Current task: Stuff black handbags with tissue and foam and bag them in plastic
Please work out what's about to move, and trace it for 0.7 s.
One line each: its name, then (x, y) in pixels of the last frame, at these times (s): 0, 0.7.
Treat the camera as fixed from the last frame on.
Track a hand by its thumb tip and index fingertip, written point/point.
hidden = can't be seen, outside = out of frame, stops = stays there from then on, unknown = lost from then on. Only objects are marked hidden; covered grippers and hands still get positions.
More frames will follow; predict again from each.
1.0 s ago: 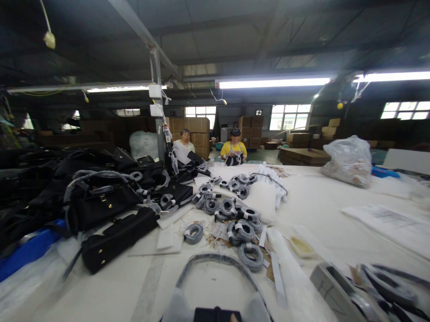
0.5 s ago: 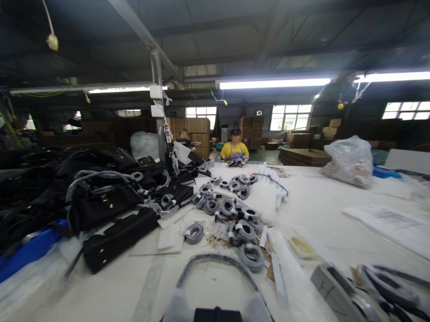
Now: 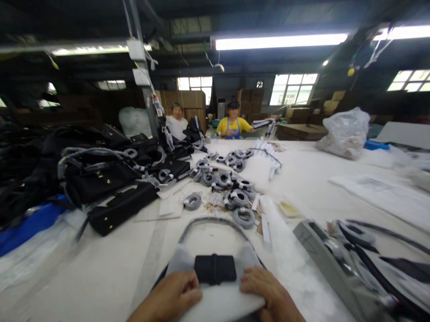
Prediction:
flat white foam pad: (220, 301) (213, 314)
left hand: (197, 296)/(196, 299) (199, 291)/(194, 290)

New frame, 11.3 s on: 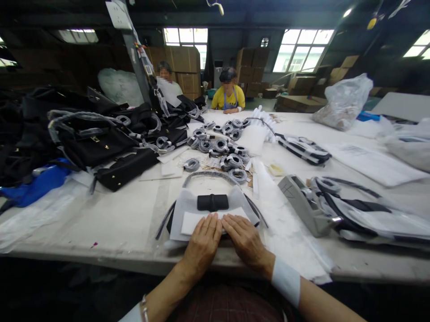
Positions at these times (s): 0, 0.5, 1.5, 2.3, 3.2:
black handbag with wrapped handle: (212, 213) (213, 212) (211, 209) (209, 204) (209, 204)
flat white foam pad: (214, 221) (215, 218) (209, 214) (203, 209) (200, 207)
left hand: (215, 235)/(221, 221) (215, 231)/(221, 218) (215, 215)/(220, 211) (207, 218)/(217, 206) (199, 219)/(210, 206)

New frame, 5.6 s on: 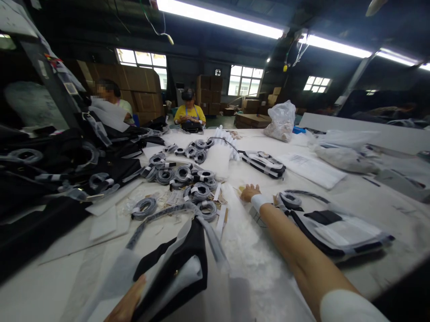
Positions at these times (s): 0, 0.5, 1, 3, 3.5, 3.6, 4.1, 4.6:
black handbag with wrapped handle: hidden hidden (156, 273) (150, 279) (164, 278) (164, 279) (146, 282) (152, 280)
flat white foam pad: hidden hidden (102, 318) outside (155, 297) (153, 297) (144, 292) (156, 293)
white foam roll: hidden hidden (170, 280) (165, 290) (184, 311) (183, 310) hidden hidden
translucent tissue strip: hidden hidden (239, 256) (232, 268) outside outside (208, 316) (191, 235)
right hand: (239, 195)/(241, 188) (229, 213)/(233, 212) (231, 223)/(231, 221) (190, 212)/(194, 213) (230, 299)/(225, 286) (227, 287)/(222, 284) outside (182, 221)/(181, 218)

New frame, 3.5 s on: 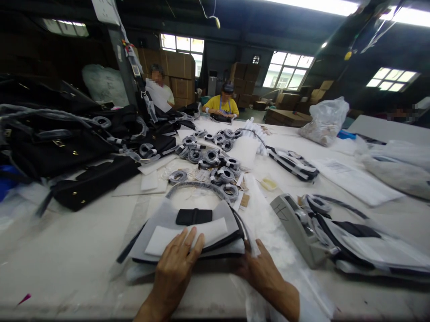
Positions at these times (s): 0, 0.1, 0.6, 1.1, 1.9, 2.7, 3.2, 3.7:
black handbag with wrapped handle: (191, 229) (192, 229) (181, 225) (184, 227) (182, 226) (176, 226) stops
flat white foam pad: (188, 236) (187, 235) (180, 231) (186, 236) (183, 236) (175, 236) (177, 240) (175, 244)
translucent tissue strip: (245, 282) (248, 283) (223, 266) (213, 207) (212, 220) (207, 222) (204, 227) (204, 229)
left hand: (190, 249)/(204, 237) (188, 247)/(201, 234) (183, 245)/(197, 231) (194, 249)/(201, 236) (188, 249)/(199, 235) (177, 251)/(192, 235) (197, 257)/(198, 241) (206, 255)/(206, 233)
right hand: (240, 264)/(237, 253) (239, 255)/(235, 251) (228, 290)/(232, 289) (207, 193)/(206, 191) (216, 217)/(214, 221) (211, 236)/(214, 243) (211, 249)/(204, 250) (210, 248)/(208, 251)

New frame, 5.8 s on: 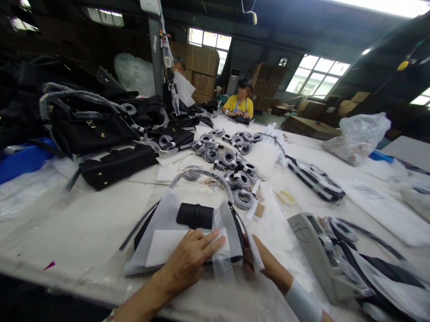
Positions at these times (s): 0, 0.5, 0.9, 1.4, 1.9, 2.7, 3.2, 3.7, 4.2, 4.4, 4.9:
translucent tissue strip: (221, 243) (219, 242) (223, 250) (223, 240) (220, 235) (220, 235) (220, 235) (220, 234) (220, 236) (222, 241) (221, 237)
left hand: (197, 256)/(224, 239) (204, 247)/(221, 229) (208, 247)/(224, 234) (204, 246)/(223, 236) (202, 246)/(219, 232) (210, 247)/(215, 238) (216, 254)/(215, 240) (210, 247)/(217, 240) (209, 252)/(219, 241) (201, 256)/(220, 241) (216, 269)/(220, 242)
right hand: (235, 252)/(235, 255) (228, 265)/(230, 269) (217, 300)/(216, 303) (230, 267)/(224, 250) (226, 267)/(218, 246) (224, 268)/(219, 254) (223, 261)/(219, 254) (222, 262)/(218, 255) (221, 269)/(217, 255) (237, 255)/(227, 246) (222, 258)/(220, 256)

